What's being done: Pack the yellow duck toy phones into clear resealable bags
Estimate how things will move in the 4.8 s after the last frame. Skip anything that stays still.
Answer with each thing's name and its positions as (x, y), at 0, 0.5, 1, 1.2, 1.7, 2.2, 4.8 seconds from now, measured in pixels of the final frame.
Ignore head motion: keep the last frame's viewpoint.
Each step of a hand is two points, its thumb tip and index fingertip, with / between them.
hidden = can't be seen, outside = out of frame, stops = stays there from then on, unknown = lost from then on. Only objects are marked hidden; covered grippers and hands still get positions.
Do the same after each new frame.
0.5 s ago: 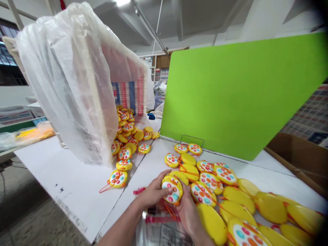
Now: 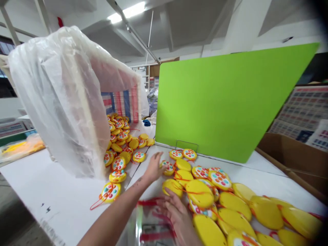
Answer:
yellow duck toy phone: (139, 156) (147, 158) (165, 203) (164, 199) (163, 202) (162, 203) outside
left hand: (167, 167)/(163, 153) (149, 161)/(149, 158) (158, 191)/(158, 182) (155, 191)/(157, 181) (167, 219)/(159, 182) (159, 194)/(160, 188) unknown
right hand: (167, 200)/(166, 190) (168, 197)/(164, 191) (174, 197)/(170, 189) (169, 199)/(168, 187) stops

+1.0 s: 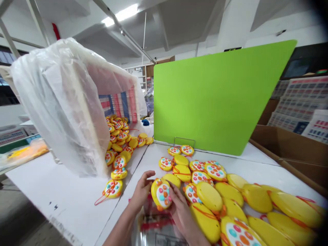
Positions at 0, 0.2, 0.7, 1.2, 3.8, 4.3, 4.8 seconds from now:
yellow duck toy phone: (162, 193) (161, 190) (160, 193) (159, 193) outside (159, 242) outside
white marker pen: hidden hidden hidden hidden hidden outside (195, 238)
left hand: (156, 184)/(156, 176) (154, 184)/(156, 176) (165, 208)/(158, 176) (157, 187)/(159, 182) unknown

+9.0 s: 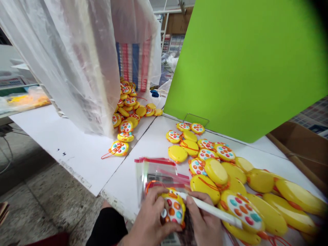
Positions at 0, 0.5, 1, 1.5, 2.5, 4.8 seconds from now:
yellow duck toy phone: (173, 208) (173, 208) (173, 209) (172, 208) (172, 208) (252, 164)
white marker pen: (209, 209) (206, 208) (207, 208) (207, 208) (206, 209) (203, 219)
left hand: (181, 230)/(169, 214) (182, 231)/(168, 215) (182, 230)/(169, 214) (182, 230)/(169, 214) (181, 230)/(170, 215) (166, 207)/(174, 186)
right hand: (188, 198)/(188, 197) (188, 198)/(187, 197) (187, 197)/(187, 198) (188, 199)/(188, 198) (187, 200)/(187, 198) (181, 198)/(175, 198)

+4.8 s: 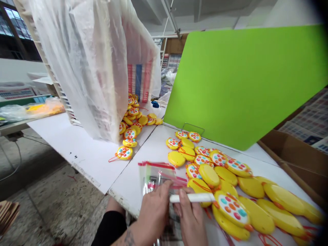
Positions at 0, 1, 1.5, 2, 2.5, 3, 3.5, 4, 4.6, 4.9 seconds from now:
yellow duck toy phone: (124, 153) (160, 160) (162, 168) (161, 167) (161, 169) (196, 152) (218, 164) stops
yellow duck toy phone: (130, 143) (130, 143) (130, 143) (130, 143) (130, 143) (130, 143) (147, 149) (160, 162) (161, 160) (162, 163)
white marker pen: (192, 198) hidden hidden hidden hidden (181, 180) stops
left hand: (167, 201)/(173, 183) (166, 173)/(152, 147) (160, 165)/(160, 156) (164, 174)/(159, 156) (157, 164)/(159, 158) (153, 153)/(150, 144) (143, 142)/(147, 142) (154, 153)/(163, 155) (157, 160)/(161, 155) (159, 160)/(161, 156)
right hand: (178, 190)/(174, 193) (166, 159)/(165, 155) (165, 164)/(166, 158) (166, 166)/(164, 160) (167, 165)/(166, 160) (198, 157)/(186, 153) (162, 170)/(164, 159) (161, 173)/(163, 156) (163, 169)/(165, 160) (169, 166)/(169, 161)

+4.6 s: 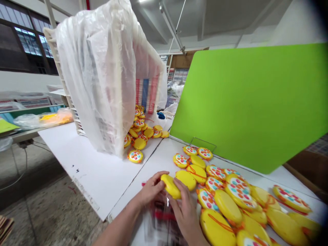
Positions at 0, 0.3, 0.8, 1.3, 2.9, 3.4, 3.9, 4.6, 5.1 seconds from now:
yellow duck toy phone: (171, 186) (171, 189) (171, 192) (172, 194) (169, 204) (168, 206) (167, 207) (165, 202) (167, 203)
thin red pen-like tool: hidden hidden hidden hidden hidden hidden hidden (187, 207) (180, 205)
left hand: (166, 183)/(169, 175) (168, 183)/(170, 177) (171, 188)/(171, 177) (172, 193)/(173, 180) (178, 199)/(175, 193) (177, 196)/(175, 195) (174, 191)/(175, 195) (168, 184)/(171, 190) (170, 184)/(171, 193)
right hand: (171, 194)/(174, 182) (179, 190)/(178, 182) stops

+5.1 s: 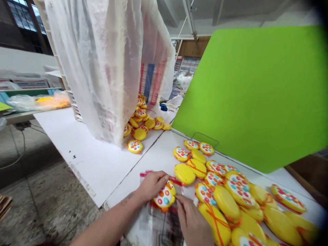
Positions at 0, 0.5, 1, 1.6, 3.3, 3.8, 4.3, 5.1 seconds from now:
yellow duck toy phone: (165, 195) (165, 195) (164, 196) (164, 196) hidden (251, 171) stops
yellow duck toy phone: (135, 146) (135, 146) (135, 146) (135, 146) (135, 146) (133, 146) (173, 180) (165, 184)
thin red pen-like tool: (178, 198) (179, 201) (178, 200) (177, 200) (188, 220) hidden hidden hidden
left hand: (169, 177)/(169, 185) (169, 178)/(171, 185) (170, 178)/(172, 184) (170, 179)/(172, 184) (162, 170)/(162, 164) (144, 154)/(143, 146) (172, 194)/(174, 177) (166, 189)/(165, 167)

